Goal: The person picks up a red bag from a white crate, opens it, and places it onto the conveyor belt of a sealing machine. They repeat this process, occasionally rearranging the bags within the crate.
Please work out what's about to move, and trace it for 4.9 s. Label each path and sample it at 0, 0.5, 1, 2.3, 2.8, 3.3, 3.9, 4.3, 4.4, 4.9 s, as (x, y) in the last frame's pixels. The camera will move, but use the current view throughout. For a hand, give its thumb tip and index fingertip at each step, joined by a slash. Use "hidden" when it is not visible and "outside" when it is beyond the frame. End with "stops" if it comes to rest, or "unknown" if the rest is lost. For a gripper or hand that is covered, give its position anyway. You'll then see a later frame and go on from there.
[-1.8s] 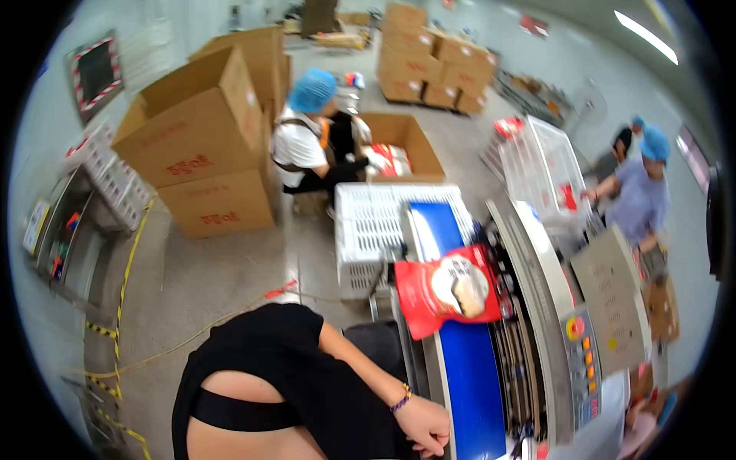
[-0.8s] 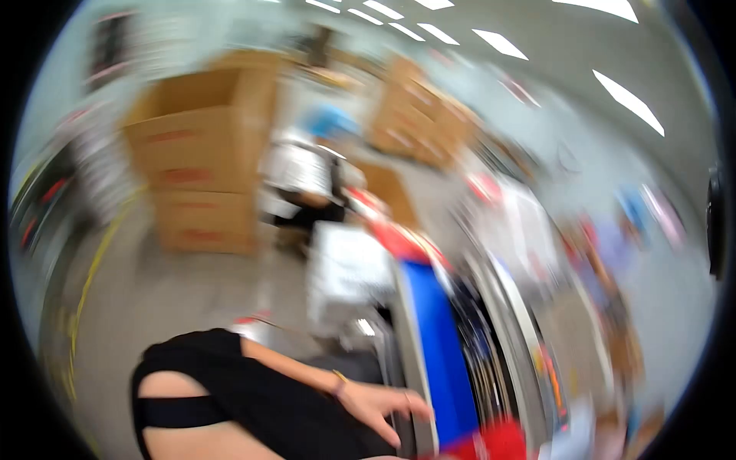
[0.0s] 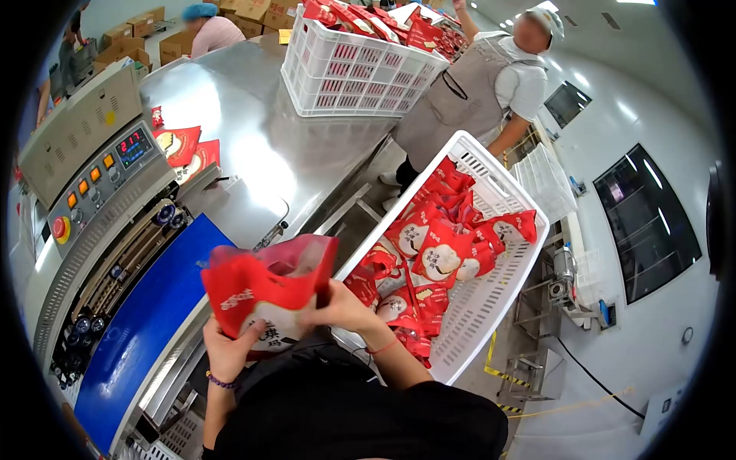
red snack bag: (269, 294) (231, 314) (260, 290) (226, 231) (229, 223) (212, 239) (171, 276) stops
red snack bag: (440, 255) (440, 255) (440, 255) (440, 255) (440, 255) (440, 255) (440, 255) (428, 255) (433, 263) (341, 249)
left hand: (262, 322)/(247, 305) (228, 333)/(214, 315) (244, 310)/(236, 300) (175, 259)/(180, 264) (187, 236)/(194, 237) (189, 224)/(196, 230) (144, 288)/(149, 286) (267, 294)/(274, 290) (269, 291)/(275, 288) (312, 290)/(292, 238)
right hand: (302, 319)/(290, 283) (260, 312)/(252, 292) (283, 297)/(277, 279) (243, 206)/(244, 216) (261, 183)/(263, 189) (256, 170)/(258, 172) (223, 198)/(223, 202) (441, 233)/(452, 224) (444, 240)/(455, 229) (383, 250)/(388, 243)

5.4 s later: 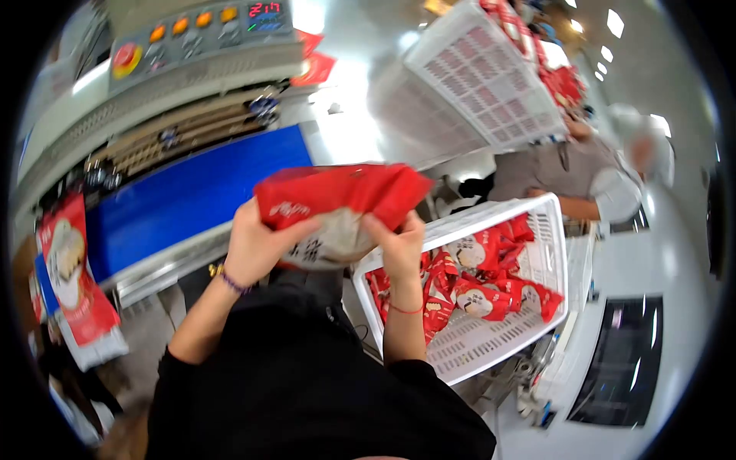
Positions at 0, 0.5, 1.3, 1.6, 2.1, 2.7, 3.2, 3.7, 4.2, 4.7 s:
red snack bag: (333, 214) (334, 172) (220, 188) (220, 188) (220, 188) (220, 188) (220, 188) hidden hidden hidden
red snack bag: hidden hidden hidden hidden (472, 274) (285, 255) (259, 236) (278, 189) (238, 183) hidden
left hand: (314, 218)/(307, 196) (293, 131)/(293, 141) (189, 195)/(196, 200) (316, 247)/(325, 251) (321, 256)/(328, 251) (275, 256)/(280, 229) (265, 172)/(279, 174) (267, 146)/(266, 152) (246, 124)/(251, 134) (228, 227)/(231, 232)
right hand: (368, 216)/(375, 200) (382, 134)/(383, 121) (356, 132)/(346, 132) (466, 257)/(464, 262) (478, 263)/(481, 265) (364, 242)/(387, 183) (364, 185)/(364, 169) (372, 141)/(374, 139) (347, 103)/(363, 101) (405, 150)/(390, 160)

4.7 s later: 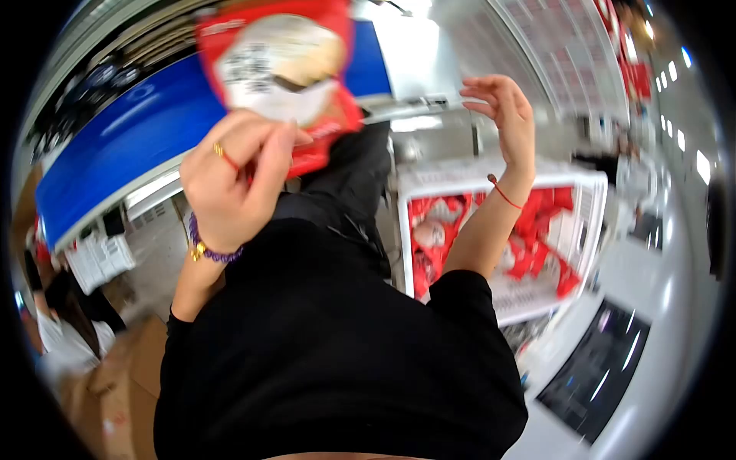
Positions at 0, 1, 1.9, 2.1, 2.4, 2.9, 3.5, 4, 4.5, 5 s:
red snack bag: hidden (499, 272) (474, 207) (434, 185) (376, 128) (347, 118) (372, 105) (385, 68) (287, 77) (237, 101)
left hand: (286, 120)/(289, 127) (430, 228)/(466, 194) (403, 263)/(445, 140) (391, 162)/(382, 127) (354, 130)/(327, 91) (291, 111)/(280, 96) (322, 57)/(312, 57) (334, 5)/(335, 16) (235, 73)/(241, 82) (405, 184)/(407, 186)
right hand: (503, 80)/(483, 84) (523, 233)/(519, 224) (508, 152)/(483, 134) (510, 157)/(482, 134) (380, 154)/(392, 114) (406, 108)/(412, 86) (446, 85)/(444, 82) (450, 18)/(468, 27) (389, 5)/(412, 14) (431, 216)/(436, 219)

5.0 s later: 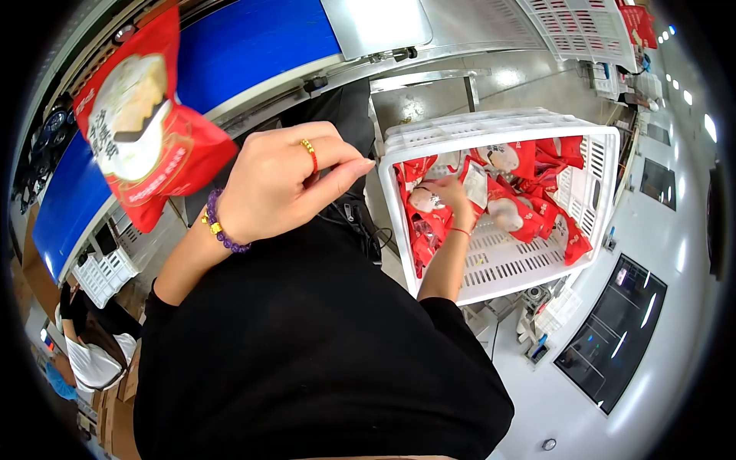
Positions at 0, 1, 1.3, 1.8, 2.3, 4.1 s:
red snack bag: hidden (485, 219) (363, 246) (278, 113) (346, 83) (157, 77)
left hand: (348, 159)/(351, 161) (377, 222)/(406, 155) (378, 206)/(377, 138) (274, 100)/(275, 64) (299, 11)/(303, 17) (355, 163)/(364, 170)
right hand: (425, 180)/(432, 182) (505, 203)/(510, 189) (524, 249)/(523, 162) (382, 86)/(400, 53) (449, 25)/(445, 22) (434, 189)/(430, 175)

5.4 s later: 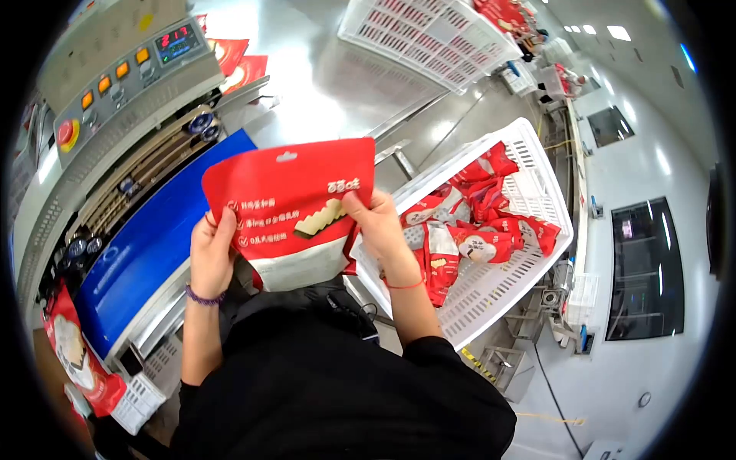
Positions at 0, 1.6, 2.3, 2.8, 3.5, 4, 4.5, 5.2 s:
red snack bag: (293, 214) (63, 351) (63, 351) (63, 351) (63, 351) hidden hidden hidden
red snack bag: hidden (401, 271) (362, 277) (243, 232) (252, 186) (268, 172) (221, 191) (191, 239)
left hand: (233, 209)/(242, 198) (282, 237)/(289, 245) (333, 296)/(332, 235) (204, 205)/(226, 214) (208, 184)/(206, 177) (237, 137)/(241, 144) (175, 163)/(181, 170) (156, 235)/(166, 240)
right hand: (343, 192)/(334, 188) (405, 281)/(416, 264) (389, 237)/(378, 232) (322, 176)/(314, 177) (315, 154)/(309, 149) (334, 114)/(346, 114) (261, 113)/(279, 111) (256, 180)/(265, 166)

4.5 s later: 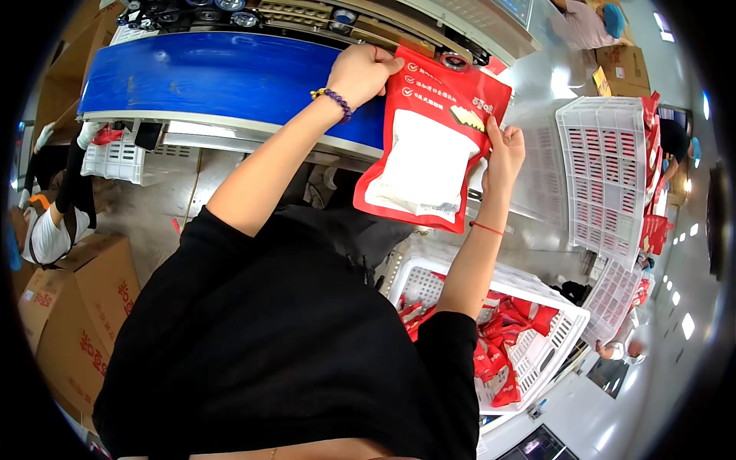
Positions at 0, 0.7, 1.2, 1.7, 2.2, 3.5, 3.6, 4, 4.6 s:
red snack bag: (432, 140) (374, 144) (441, 172) (429, 173) (432, 192) (482, 158) (478, 161) (465, 166) (409, 169)
left hand: (401, 59)/(394, 68) (330, 89)/(328, 102) (421, 115)/(420, 106) (402, 106)/(398, 95) (413, 134)/(440, 109) (456, 82)/(452, 93) (452, 79)/(446, 88) (401, 91)/(378, 99) (426, 256)/(427, 262)
right hand: (494, 117)/(505, 133) (452, 162)/(465, 160) (490, 202)/(496, 193) (494, 197)/(493, 187) (485, 212)/(486, 203) (532, 138)/(542, 150) (528, 133)/(540, 149) (512, 115)/(527, 141) (445, 310)/(450, 312)

